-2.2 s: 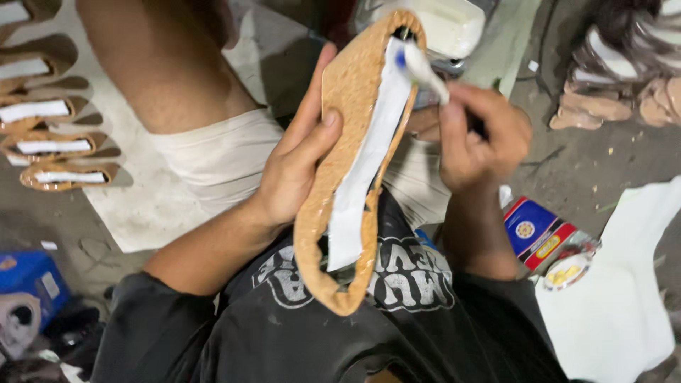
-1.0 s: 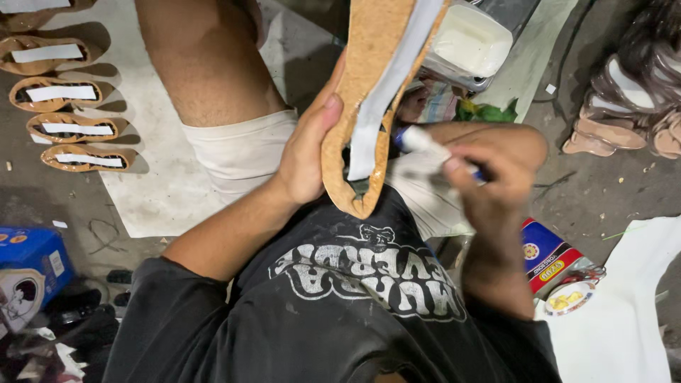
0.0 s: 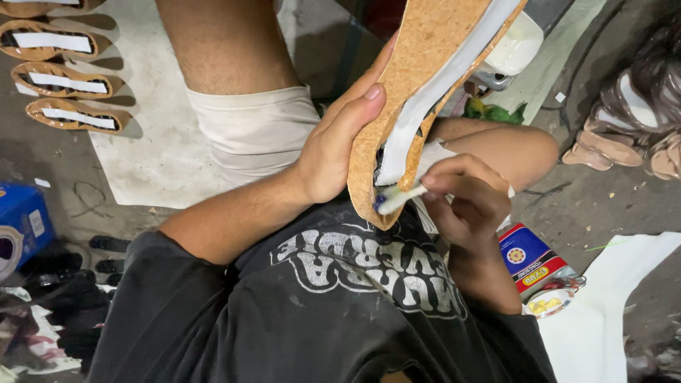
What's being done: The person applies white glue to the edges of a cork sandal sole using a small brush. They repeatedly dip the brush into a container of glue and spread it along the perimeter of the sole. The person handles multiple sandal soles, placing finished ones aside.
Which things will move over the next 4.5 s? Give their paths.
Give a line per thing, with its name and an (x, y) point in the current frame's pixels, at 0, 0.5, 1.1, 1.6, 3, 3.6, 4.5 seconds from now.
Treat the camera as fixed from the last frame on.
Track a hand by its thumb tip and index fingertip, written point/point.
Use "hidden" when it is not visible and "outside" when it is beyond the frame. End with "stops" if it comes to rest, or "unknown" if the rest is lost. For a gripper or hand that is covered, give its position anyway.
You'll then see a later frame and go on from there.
cork wedge sandal sole with white strip: (431, 90) (430, 99) (423, 102) (421, 107) (369, 76) (449, 59) (459, 67)
white and blue toothbrush: (410, 195) (412, 202) (410, 206) (533, 189) (530, 61) (431, 137) (425, 140)
left hand: (381, 91)/(405, 41) (380, 89)/(406, 45) (378, 82)/(408, 44) (370, 81)/(420, 100) (247, 36)/(311, 16) (342, 113)/(374, 50) (354, 109)/(393, 53)
right hand: (429, 181)/(435, 177) (431, 181)/(438, 176) (431, 187)/(434, 177) (508, 158)/(560, 122) (523, 59)/(526, 50) (446, 153)/(446, 140) (432, 145)/(437, 134)

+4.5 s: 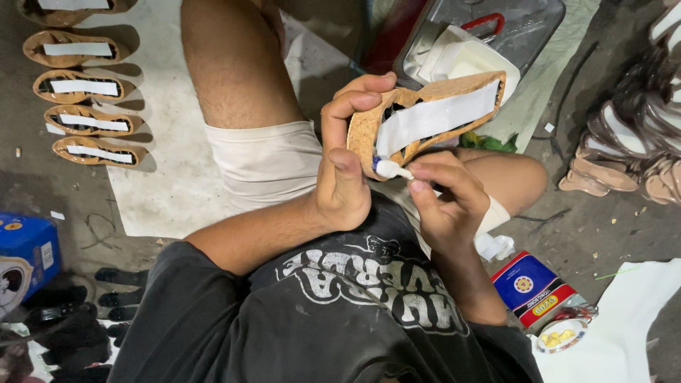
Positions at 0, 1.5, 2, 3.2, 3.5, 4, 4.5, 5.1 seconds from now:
cork wedge sandal sole with white strip: (428, 119) (418, 199) (404, 144) outside (109, 0) (31, 183) (42, 226) (8, 178)
white and blue toothbrush: (409, 174) (440, 144) outside (482, 141) (441, 57) hidden hidden (477, 141)
left hand: (339, 157)/(373, 106) (372, 58)/(444, 98) (299, 7)/(378, 31) (360, 112)/(361, 74) (223, 107)/(224, 67) (119, 146)/(114, 151) (94, 180)/(75, 197) (208, 136)/(195, 137)
right hand: (415, 179)/(419, 170) (465, 148)/(471, 135) (680, 232)/(615, 200) (376, 113)/(425, 115) (391, 82)/(409, 67) (343, 163)/(361, 137) (347, 177)/(351, 145) (436, 149)/(450, 155)

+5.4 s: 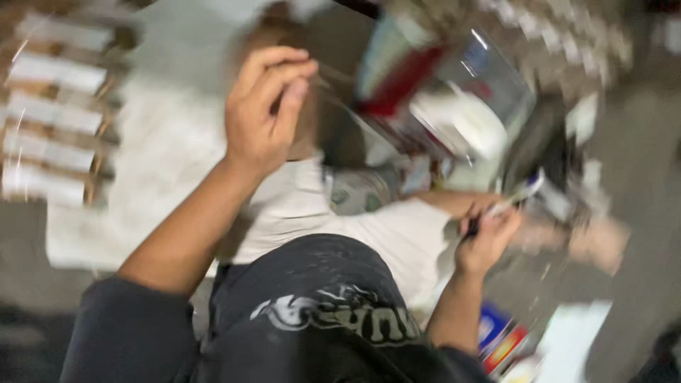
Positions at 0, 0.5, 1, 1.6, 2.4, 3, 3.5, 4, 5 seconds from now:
white and blue toothbrush: (508, 202) (526, 159) (554, 183) (596, 217) (457, 103) (455, 140) (431, 125) (428, 120) (404, 155)
cork wedge sandal sole with white strip: hidden (482, 97) (522, 115) (634, 167) (343, 118) (379, 96) (441, 110) (448, 96) (453, 76)
left hand: (299, 96)/(303, 80) (399, 182)/(409, 165) (385, 181)/(394, 173) (387, 156)/(389, 150) (305, 95)/(329, 113) (336, 75)/(355, 82) (389, 110)/(388, 101) (392, 106)/(389, 96) (394, 104)/(388, 87)
right hand: (489, 214)/(498, 205) (507, 152)/(505, 161) (481, 126)/(488, 134) (542, 201)/(573, 207) (463, 124)/(466, 116) (462, 156)/(466, 146) (429, 137)/(439, 128) (431, 136)/(441, 127) (417, 154)/(426, 147)

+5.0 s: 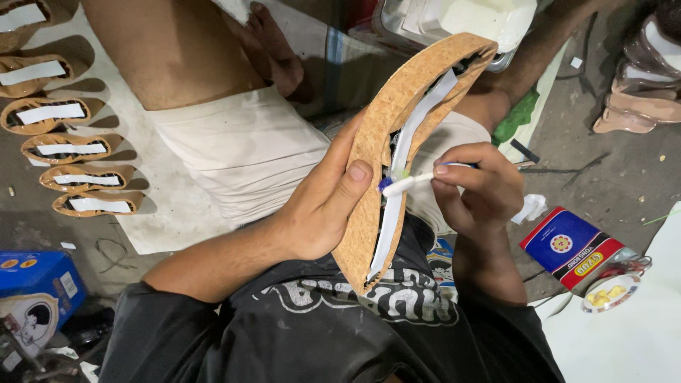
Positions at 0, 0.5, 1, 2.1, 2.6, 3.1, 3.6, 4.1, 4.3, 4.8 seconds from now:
white and blue toothbrush: (417, 179) (465, 120) (454, 107) (511, 100) (425, 139) (417, 176) (415, 178) (520, 23) outside (443, 154)
cork wedge sandal sole with white strip: (402, 160) (407, 180) (387, 160) (349, 99) (405, 116) (396, 112) (394, 117) (360, 72) (359, 68) (379, 73)
left hand: (364, 167)/(374, 110) (373, 179)/(385, 122) (346, 159)/(365, 112) (307, 111)/(328, 78) (365, 156)/(364, 89) (363, 150)/(357, 84) (361, 143)/(351, 81) (314, 102)/(337, 72) (309, 96)/(339, 64) (344, 103)/(346, 47)
right hand: (435, 170)/(442, 165) (471, 134)/(484, 123) (462, 141)/(465, 136) (525, 112)/(528, 101) (432, 157)/(437, 143) (432, 171)/(442, 164) (426, 174)/(434, 170) (538, 59)/(539, 44) (538, 16)/(540, 2) (455, 162)/(458, 149)

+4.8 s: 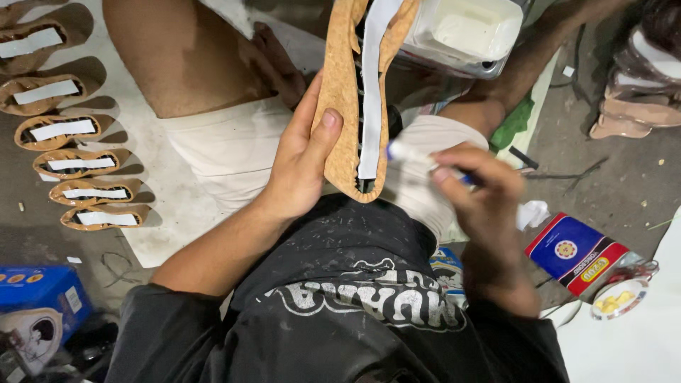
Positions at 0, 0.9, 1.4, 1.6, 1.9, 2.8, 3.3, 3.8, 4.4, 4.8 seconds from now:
white and blue toothbrush: (428, 163) (403, 193) (443, 196) (549, 102) (503, 37) (436, 120) (432, 126) (457, 88) (437, 115) (437, 96)
cork wedge sandal sole with white strip: (365, 90) (375, 107) (386, 111) (330, 103) (326, 84) (374, 145) (372, 158) (377, 163) (371, 166) (369, 167)
left hand: (333, 115)/(337, 69) (343, 124)/(354, 81) (343, 121)/(366, 86) (330, 130)/(302, 68) (307, 170)/(304, 74) (320, 134)/(363, 58) (323, 135)/(363, 69) (328, 120)/(381, 69) (319, 116)/(375, 72) (313, 112)/(373, 67)
right hand: (439, 170)/(441, 158) (418, 181)/(423, 177) (456, 188)/(461, 178) (539, 119)/(542, 109) (513, 37)/(512, 19) (454, 142)/(464, 125) (456, 130)/(469, 122) (482, 106)/(498, 93) (468, 112)/(483, 100) (471, 105)/(485, 89)

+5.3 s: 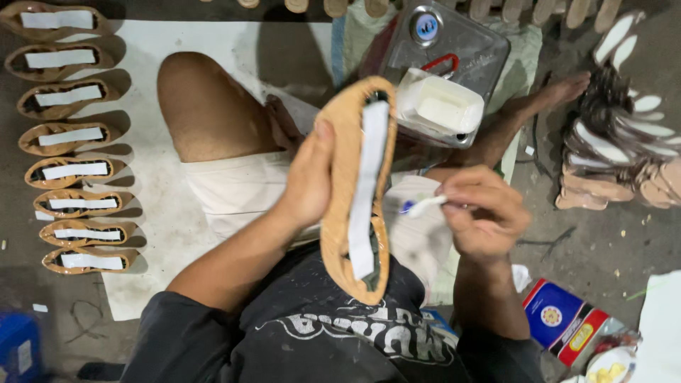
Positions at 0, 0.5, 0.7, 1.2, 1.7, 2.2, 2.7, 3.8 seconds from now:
white and blue toothbrush: (431, 202) (461, 117) (470, 144) (412, 175) (410, 176) (397, 192) (386, 211) (473, 116)
cork wedge sandal sole with white strip: (360, 189) (324, 167) (325, 171) (366, 200) (372, 197) (370, 184) (370, 176) (343, 150)
left hand: (319, 120)/(365, 128) (311, 145)/(336, 159) (314, 147)/(334, 140) (352, 176)/(348, 134) (354, 178)/(343, 130) (352, 172)/(335, 123) (351, 165)/(328, 117) (320, 140)/(348, 138)
right hand: (449, 193)/(455, 183) (467, 117)/(468, 108) (483, 151)/(486, 145) (421, 183)/(425, 173) (420, 182)/(426, 176) (407, 193)/(413, 186) (396, 208)/(404, 201) (482, 133)/(482, 123)

